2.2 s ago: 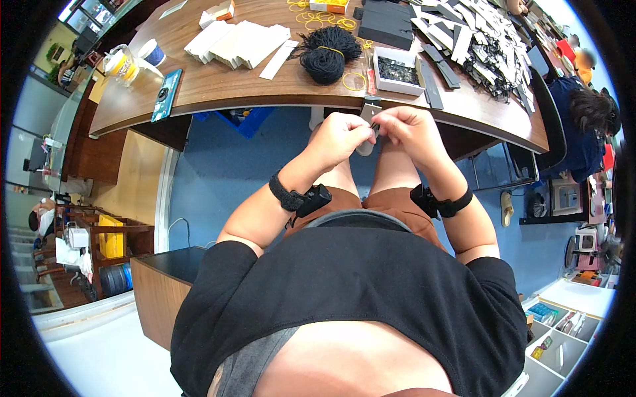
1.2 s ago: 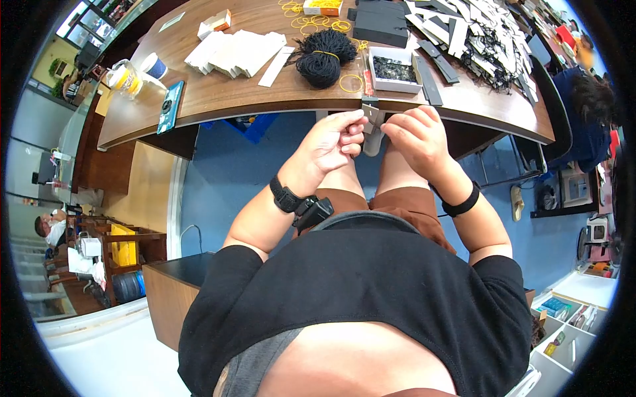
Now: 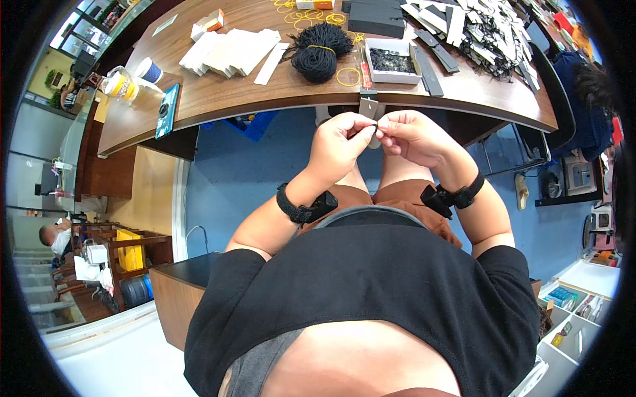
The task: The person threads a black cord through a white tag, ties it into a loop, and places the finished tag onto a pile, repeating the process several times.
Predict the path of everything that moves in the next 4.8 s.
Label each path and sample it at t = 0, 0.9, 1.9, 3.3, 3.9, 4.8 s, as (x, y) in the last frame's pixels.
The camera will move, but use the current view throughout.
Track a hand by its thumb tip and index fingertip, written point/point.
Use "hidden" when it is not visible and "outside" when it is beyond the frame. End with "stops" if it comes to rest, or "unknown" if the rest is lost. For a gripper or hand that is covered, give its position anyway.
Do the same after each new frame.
black cord: (376, 124) (376, 120) (381, 122) (382, 124) (376, 130) (367, 114)
left hand: (372, 131)/(376, 126) (367, 119)/(371, 121) (372, 123)/(372, 122) (358, 118)/(362, 123) (366, 122)/(367, 124) (368, 118)/(372, 121)
right hand: (381, 119)/(378, 133) (380, 123)/(379, 115) (391, 120)/(389, 120) (405, 123)/(406, 124) (377, 121)/(375, 123) (375, 112)/(371, 99)

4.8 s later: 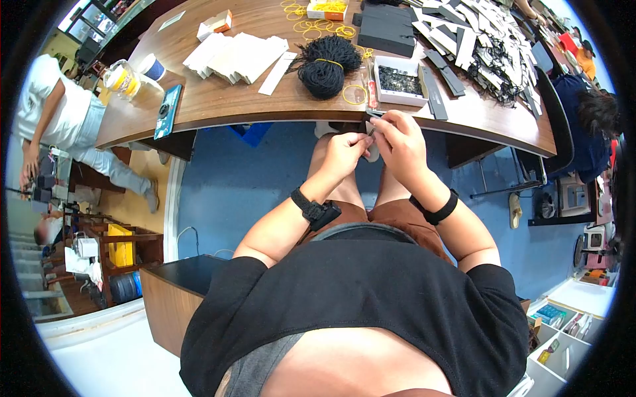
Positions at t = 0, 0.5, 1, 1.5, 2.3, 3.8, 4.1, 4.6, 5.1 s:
white paper tag: (370, 128) (368, 131) (369, 133) (362, 150) (368, 141) (378, 164) hidden hidden hidden
white paper tag: (277, 73) (277, 73) (277, 73) (277, 73) (277, 73) (277, 73) (277, 71) (323, 93) (371, 146)
black cord: (371, 134) (369, 137) (370, 138) (367, 153) (375, 135) hidden hidden hidden hidden
black paper tag: (375, 114) (373, 119) (379, 135) (373, 154) (372, 146) hidden hidden hidden hidden
left hand: (371, 138)/(374, 141) (371, 141)/(375, 144) (370, 141)/(374, 145) (364, 155)/(369, 159) (344, 146)/(346, 153) (368, 146)/(366, 138) (274, 87)/(266, 83) (303, 110)/(303, 105) (368, 156)/(365, 152)
right hand: (379, 135)/(377, 121) (377, 137)/(375, 120) (377, 135)/(377, 121) (371, 157)/(373, 152) (385, 140)/(370, 128) (405, 161)/(408, 158) (503, 46)/(500, 46) (382, 136)/(385, 116) (376, 149)/(376, 147)

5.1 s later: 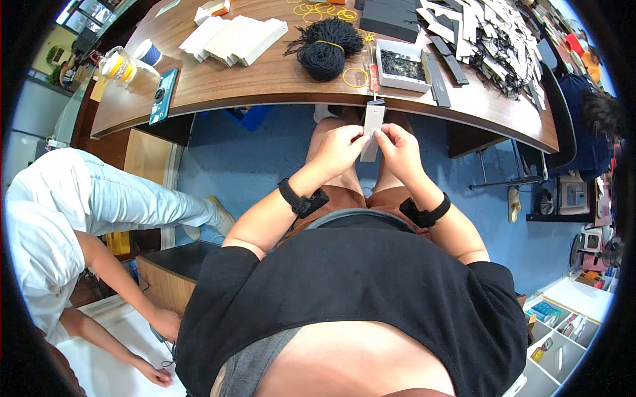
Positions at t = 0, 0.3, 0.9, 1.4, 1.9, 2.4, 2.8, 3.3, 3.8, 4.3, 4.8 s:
white paper tag: (372, 131) (375, 130) (360, 119) (366, 111) stops
black cord: hidden hidden hidden hidden hidden hidden hidden (328, 98) (364, 107) (380, 128) (373, 132)
left hand: (368, 140)/(365, 137) (370, 139)/(367, 136) (350, 114)/(343, 111) (324, 68)/(347, 83) (321, 49)/(331, 55) (354, 87)/(355, 90) (371, 94)/(372, 106) (307, 76)/(325, 72) (333, 88)/(348, 99) (379, 146)/(377, 155) (358, 132)/(361, 139)
right hand: (376, 133)/(377, 132) (379, 132)/(379, 130) (345, 84)/(351, 81) (336, 67)/(336, 64) (338, 106)/(339, 100) (343, 74)/(328, 75) (378, 59)/(369, 66) (342, 97)/(344, 82) (385, 111)/(377, 113) (386, 119)/(375, 121) (380, 119)/(377, 119)

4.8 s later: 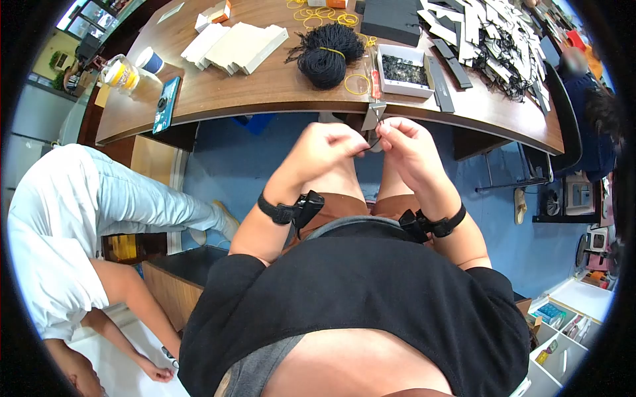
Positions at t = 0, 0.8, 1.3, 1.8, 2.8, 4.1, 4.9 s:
black cord: (375, 142) (373, 115) (379, 122) (375, 129) (367, 100) (370, 104) (367, 122)
left hand: (359, 142)/(363, 148) (366, 108)/(377, 105) (378, 120)/(383, 125) (378, 137)/(378, 141) (364, 108)/(368, 109) (365, 111)/(368, 109) (364, 128)/(365, 123)
right hand: (382, 128)/(378, 128) (380, 121)/(378, 111) (384, 121)/(376, 116) (379, 129)/(378, 128) (398, 70)/(403, 70) (385, 97)/(379, 88) (373, 124)/(372, 118)

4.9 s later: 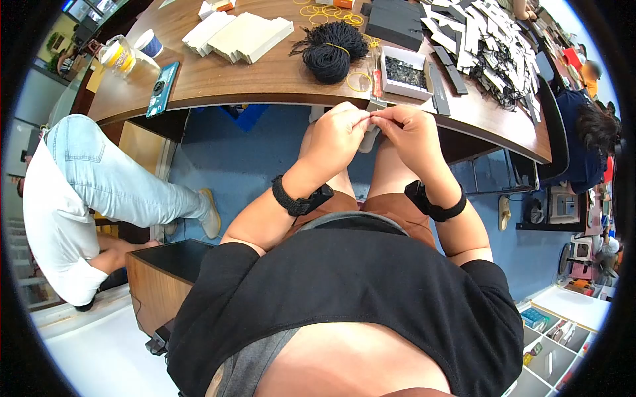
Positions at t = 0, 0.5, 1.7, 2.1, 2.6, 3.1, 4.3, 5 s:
black cord: (371, 117) (377, 121) (382, 127) (375, 133) (388, 134) (384, 128) (390, 128) (391, 132)
left hand: (368, 122)/(368, 119) (368, 129)/(369, 131) (377, 132)/(380, 129) (378, 140)/(379, 133) (383, 138)/(385, 136) (383, 132)/(382, 130) (383, 130)/(384, 128) (385, 133)/(386, 133)
right hand: (377, 120)/(376, 114) (387, 119)/(383, 112) (389, 135)/(391, 128) (386, 134)/(386, 131) (395, 131)/(392, 142) (386, 132)/(388, 131) (404, 129)/(402, 131) (400, 133)/(399, 133)

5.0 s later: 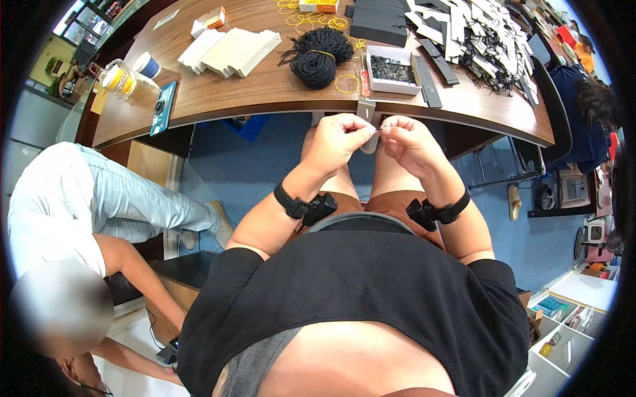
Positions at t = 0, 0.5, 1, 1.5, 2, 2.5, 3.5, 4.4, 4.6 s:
white paper tag: (366, 111) (363, 113) (363, 110) (365, 111) (366, 112) (366, 112) (362, 119) (361, 134) (369, 127)
black cord: (379, 129) (368, 122) (366, 123) (365, 134) (369, 132) (365, 133) (365, 121) (377, 118) (381, 117)
black paper tag: hidden hidden hidden hidden hidden hidden (370, 115) (366, 142) (374, 128)
left hand: (372, 131)/(374, 131) (351, 121)/(355, 124) (360, 123)/(365, 124) (362, 124)/(361, 126) (364, 129)/(364, 128) (368, 125)/(369, 123) (363, 127)/(365, 123) (347, 138)/(349, 140) (336, 132)/(337, 136)
right hand: (387, 130)/(386, 130) (390, 121)/(391, 118) (366, 135)/(365, 125) (372, 133)/(370, 132) (376, 128)/(375, 128) (364, 133)/(364, 137) (372, 119)/(371, 109) (390, 114)/(388, 115) (399, 115)/(390, 109)

